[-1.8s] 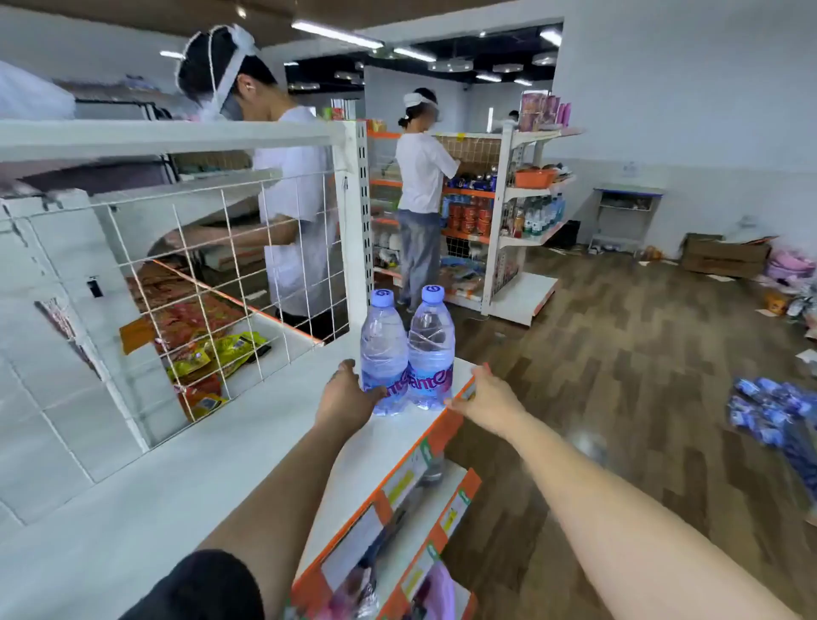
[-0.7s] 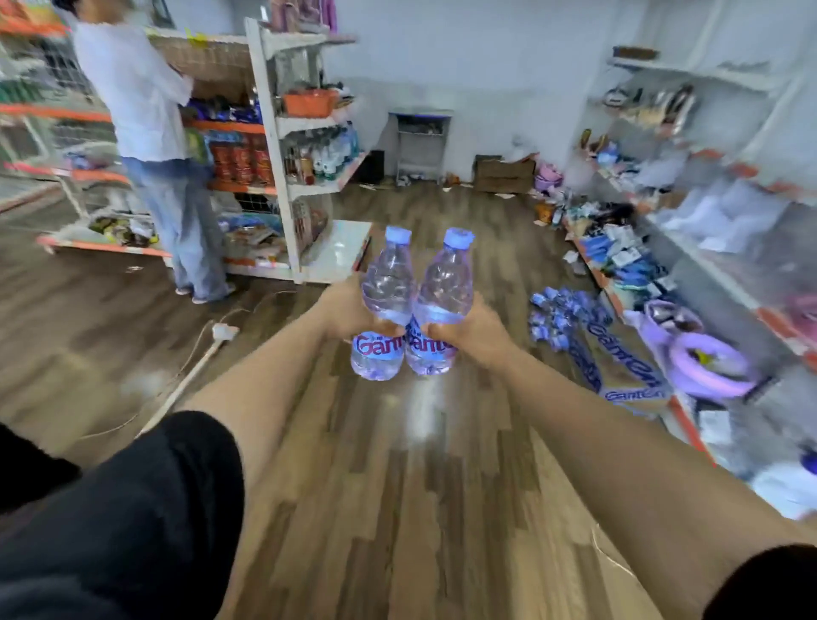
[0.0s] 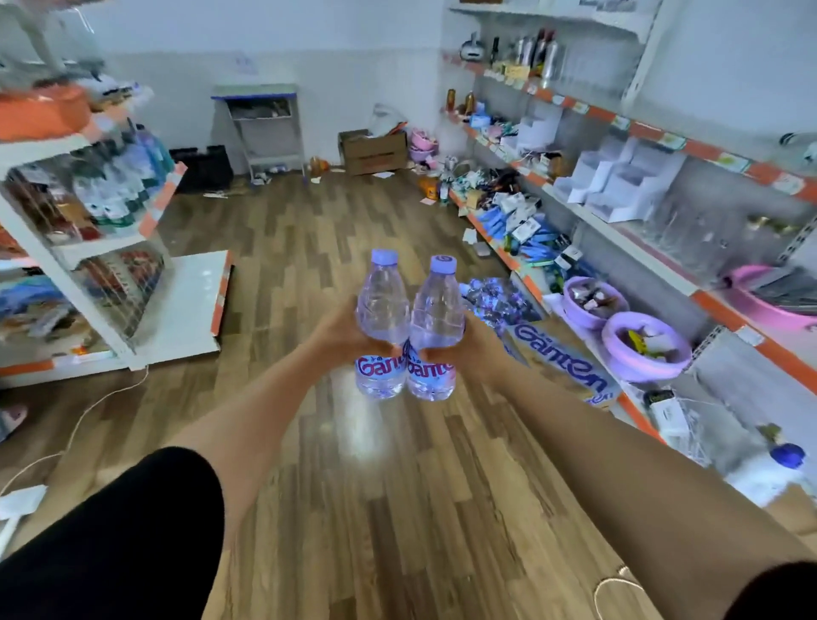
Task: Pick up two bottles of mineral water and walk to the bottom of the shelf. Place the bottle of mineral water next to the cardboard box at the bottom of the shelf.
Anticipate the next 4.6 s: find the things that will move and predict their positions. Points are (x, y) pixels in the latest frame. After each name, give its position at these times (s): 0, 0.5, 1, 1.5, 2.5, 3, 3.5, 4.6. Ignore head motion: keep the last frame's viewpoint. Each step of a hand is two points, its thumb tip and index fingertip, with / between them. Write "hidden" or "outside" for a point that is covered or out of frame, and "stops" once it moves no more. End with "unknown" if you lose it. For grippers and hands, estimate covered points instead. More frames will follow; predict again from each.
clear water bottle with blue cap: (382, 326) (439, 246) (469, 224) (501, 242) (504, 346) (503, 354) (500, 352) (496, 356)
clear water bottle with blue cap: (435, 329) (471, 253) (491, 235) (515, 257) (509, 360) (509, 364) stops
left hand: (400, 355)/(399, 313) (441, 261)/(447, 242) (471, 227)/(473, 224) (497, 243)/(505, 245) (497, 348)/(504, 341) (496, 357)/(500, 348) (493, 354)/(501, 345) (494, 333)/(505, 333)
right hand: (423, 354)/(431, 321) (459, 264)/(465, 252) (479, 235)/(487, 237) (504, 255)/(510, 258) (498, 358)/(513, 362) (499, 363)/(512, 365) (496, 362)/(512, 364) (505, 330)/(518, 335)

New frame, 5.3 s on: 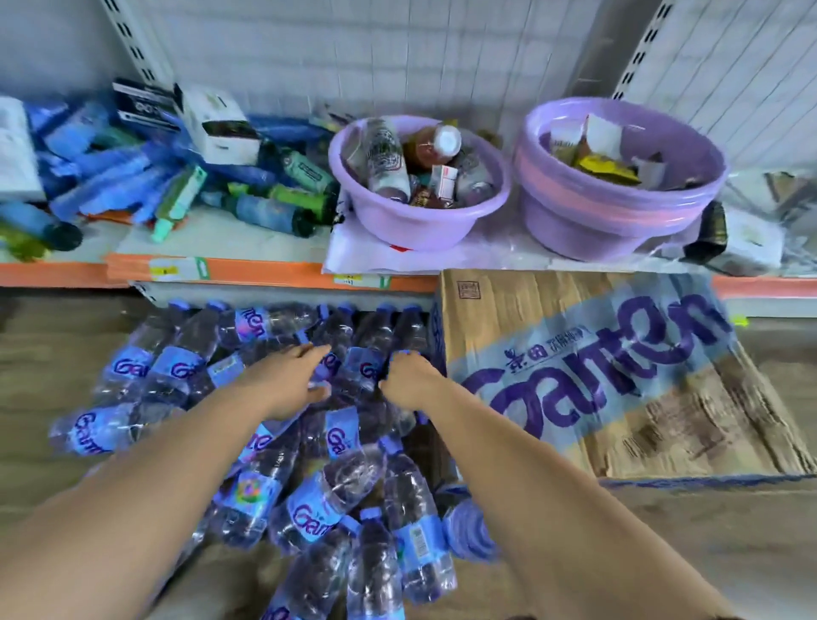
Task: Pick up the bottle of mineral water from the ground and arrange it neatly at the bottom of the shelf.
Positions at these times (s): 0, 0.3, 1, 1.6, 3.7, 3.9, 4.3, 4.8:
clear water bottle with blue cap: (366, 354) (366, 354) (361, 365) (342, 361) (365, 315) stops
clear water bottle with blue cap: (410, 337) (410, 337) (407, 368) (389, 369) (400, 324) stops
clear water bottle with blue cap: (351, 428) (351, 428) (351, 428) (351, 428) (364, 420) (345, 403) (331, 402) (328, 407)
clear water bottle with blue cap: (415, 522) (415, 522) (415, 522) (415, 522) (415, 522) (422, 539) (415, 501) (399, 403)
left hand: (332, 386)/(329, 338) (358, 370)/(353, 340) (377, 346)/(359, 328) (366, 337)/(358, 330) (397, 404)/(392, 385) (381, 371)/(378, 354) (365, 376)/(355, 334) (362, 363)/(346, 343)
right hand: (388, 385)/(400, 377) (384, 355)/(394, 338) (384, 328)/(413, 311) (356, 346)/(373, 328) unknown

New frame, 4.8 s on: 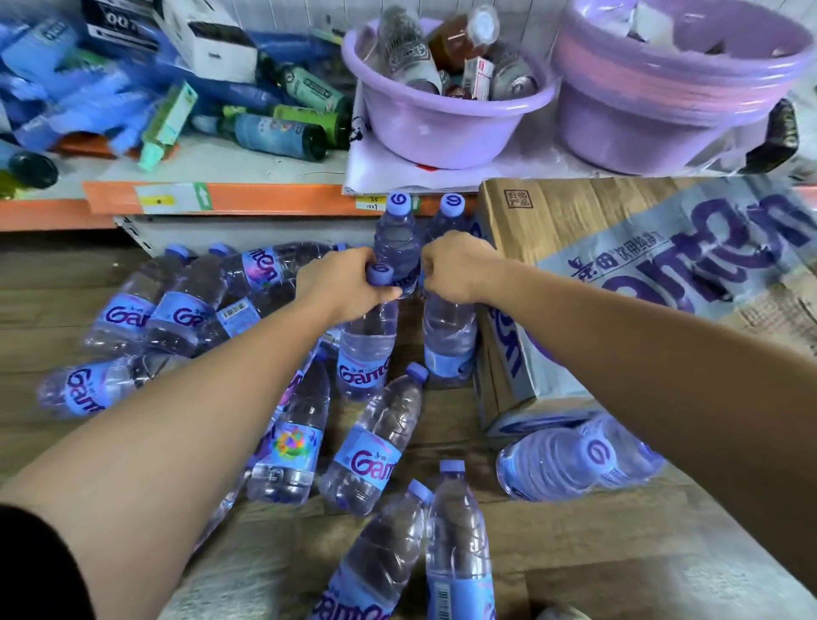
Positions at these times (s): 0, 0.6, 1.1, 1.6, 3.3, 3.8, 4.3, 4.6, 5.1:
clear water bottle with blue cap: (368, 332) (395, 285) (402, 284) (408, 283) (402, 271) stops
clear water bottle with blue cap: (449, 326) (441, 289) (444, 291) (450, 290) (452, 268) stops
clear water bottle with blue cap: (374, 441) (374, 441) (374, 441) (374, 441) (360, 447) (401, 339) (399, 340) (399, 336) (408, 338)
clear water bottle with blue cap: (458, 547) (458, 547) (458, 547) (458, 547) (464, 501) (465, 361) (460, 341) stops
left hand: (400, 287)/(378, 268) (408, 252)/(381, 233) (418, 273)/(391, 239) (386, 263)/(401, 243) (404, 365)/(377, 356) (403, 313)/(390, 294) (402, 305)/(388, 289) (400, 304)/(390, 287) (407, 305)/(400, 286)
right hand: (428, 270)/(435, 274) (437, 250)/(451, 243) (446, 253)/(455, 219) (460, 258)/(462, 229) (445, 415)/(447, 409) (435, 304)/(469, 310) (447, 295)/(462, 302) (443, 282)/(467, 272) (441, 297)/(459, 273)

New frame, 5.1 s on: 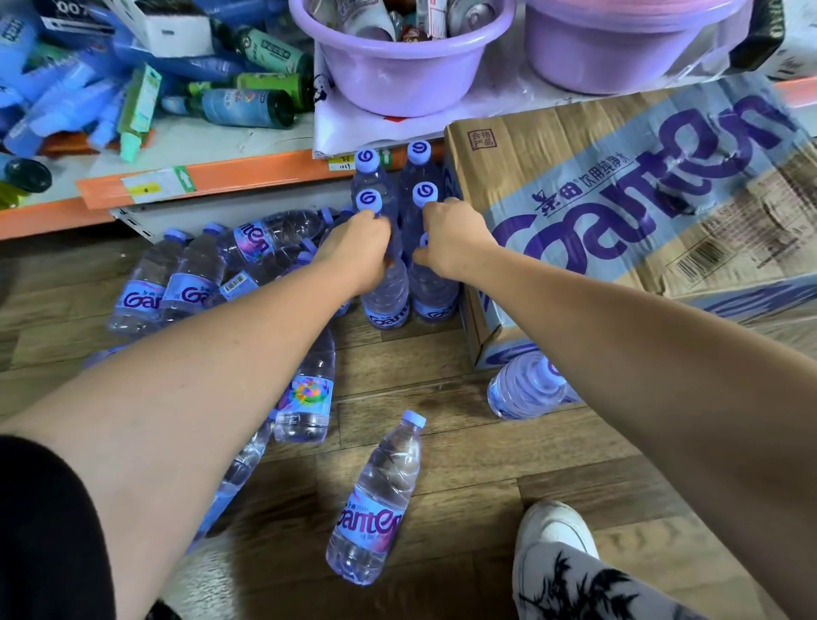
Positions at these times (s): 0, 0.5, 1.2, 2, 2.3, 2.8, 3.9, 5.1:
clear water bottle with blue cap: (434, 284) (434, 284) (432, 280) (427, 261) stops
clear water bottle with blue cap: hidden hidden hidden (287, 288) (287, 322) (291, 331) (314, 353) (397, 339)
clear water bottle with blue cap: (377, 499) (377, 499) (377, 499) (377, 499) (377, 499) (382, 507) (397, 381) (445, 332)
left hand: (384, 258)/(377, 241) (392, 262)/(385, 238) (383, 253)/(383, 234) (323, 315)/(311, 281) (306, 313)/(285, 282) (322, 280)/(292, 261) (340, 251)/(324, 247) (410, 321)/(385, 286)
right hand: (414, 247)/(430, 221) (412, 259)/(431, 217) (420, 246)/(437, 215) (401, 297)/(391, 269) (394, 361)/(398, 349) (399, 420)/(410, 423) (381, 338)/(374, 327) (451, 300)/(439, 284)

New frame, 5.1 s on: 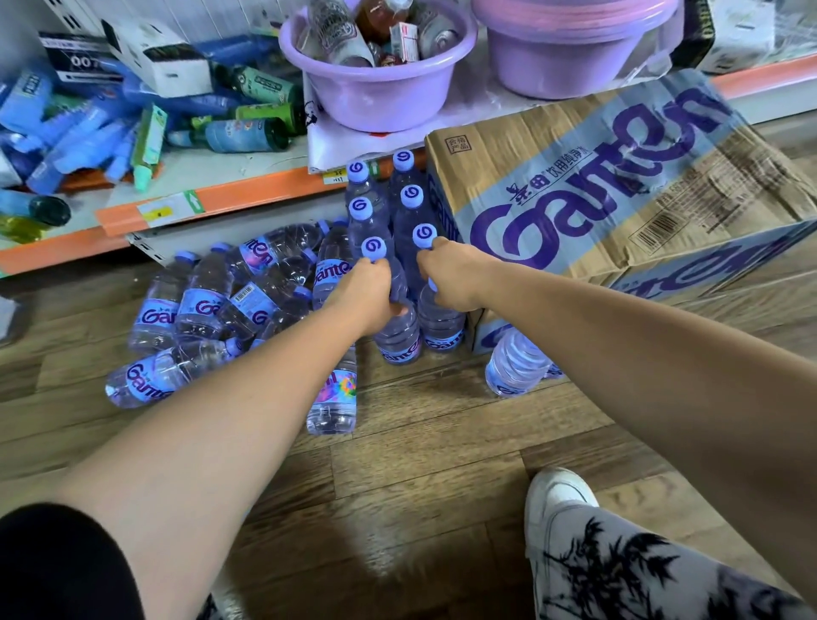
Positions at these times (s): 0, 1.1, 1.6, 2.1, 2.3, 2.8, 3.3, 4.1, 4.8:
left hand: (407, 307)/(382, 279) (398, 301)/(383, 282) (396, 308)/(382, 288) (397, 309)/(383, 283) (399, 307)/(385, 283) (382, 284)/(365, 253) (312, 314)/(294, 286) (188, 273)/(168, 233) (271, 241)/(267, 215)
right hand: (442, 284)/(431, 273) (445, 287)/(429, 274) (442, 287)/(427, 275) (436, 286)/(428, 275) (436, 287)/(427, 278) (387, 268)/(384, 238) (336, 272)/(354, 245) (269, 227)/(285, 195) (319, 235)/(327, 235)

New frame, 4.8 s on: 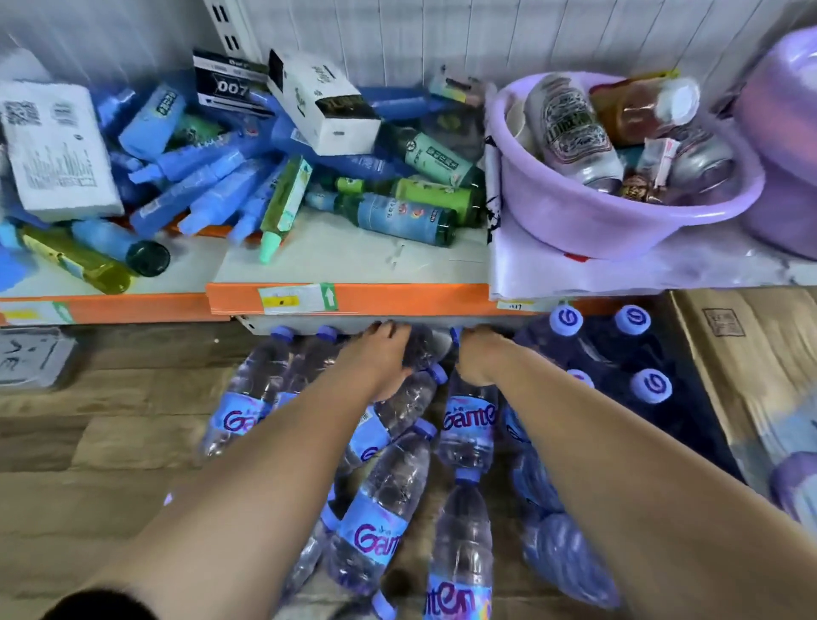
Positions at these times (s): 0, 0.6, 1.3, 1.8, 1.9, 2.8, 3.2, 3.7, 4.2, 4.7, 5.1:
clear water bottle with blue cap: (415, 345) (382, 362) (348, 360) (425, 345) (433, 347) (436, 351) (432, 352) stops
clear water bottle with blue cap: (468, 409) (477, 438) (467, 428) (485, 370) (490, 371) (495, 381) (494, 384) (502, 388) (523, 394) stops
clear water bottle with blue cap: (383, 419) (383, 419) (383, 419) (383, 419) (383, 419) (383, 419) (383, 419) (383, 419) (383, 419) (405, 455) (377, 454)
clear water bottle with blue cap: (380, 509) (380, 509) (380, 509) (380, 509) (380, 509) (380, 509) (380, 509) (380, 509) (380, 509) (414, 538) (413, 527)
left hand: (410, 363)/(406, 320) (426, 379)/(419, 329) (389, 361)/(367, 328) (460, 326)/(428, 317) (468, 326)/(434, 314) (453, 337)/(440, 311) (449, 340)/(436, 305) (445, 328)/(436, 301) (410, 365)/(380, 372) (454, 420)/(437, 393) (426, 424)/(423, 404)
right hand: (465, 361)/(467, 354) (463, 361)/(476, 329) (453, 369)/(455, 356) (483, 332)/(476, 307) (489, 333)/(484, 309) (497, 331)/(491, 310) (493, 332)/(490, 300) (494, 332)/(491, 303) (473, 357)/(466, 343) (435, 460)/(435, 449) (439, 444)/(439, 443)

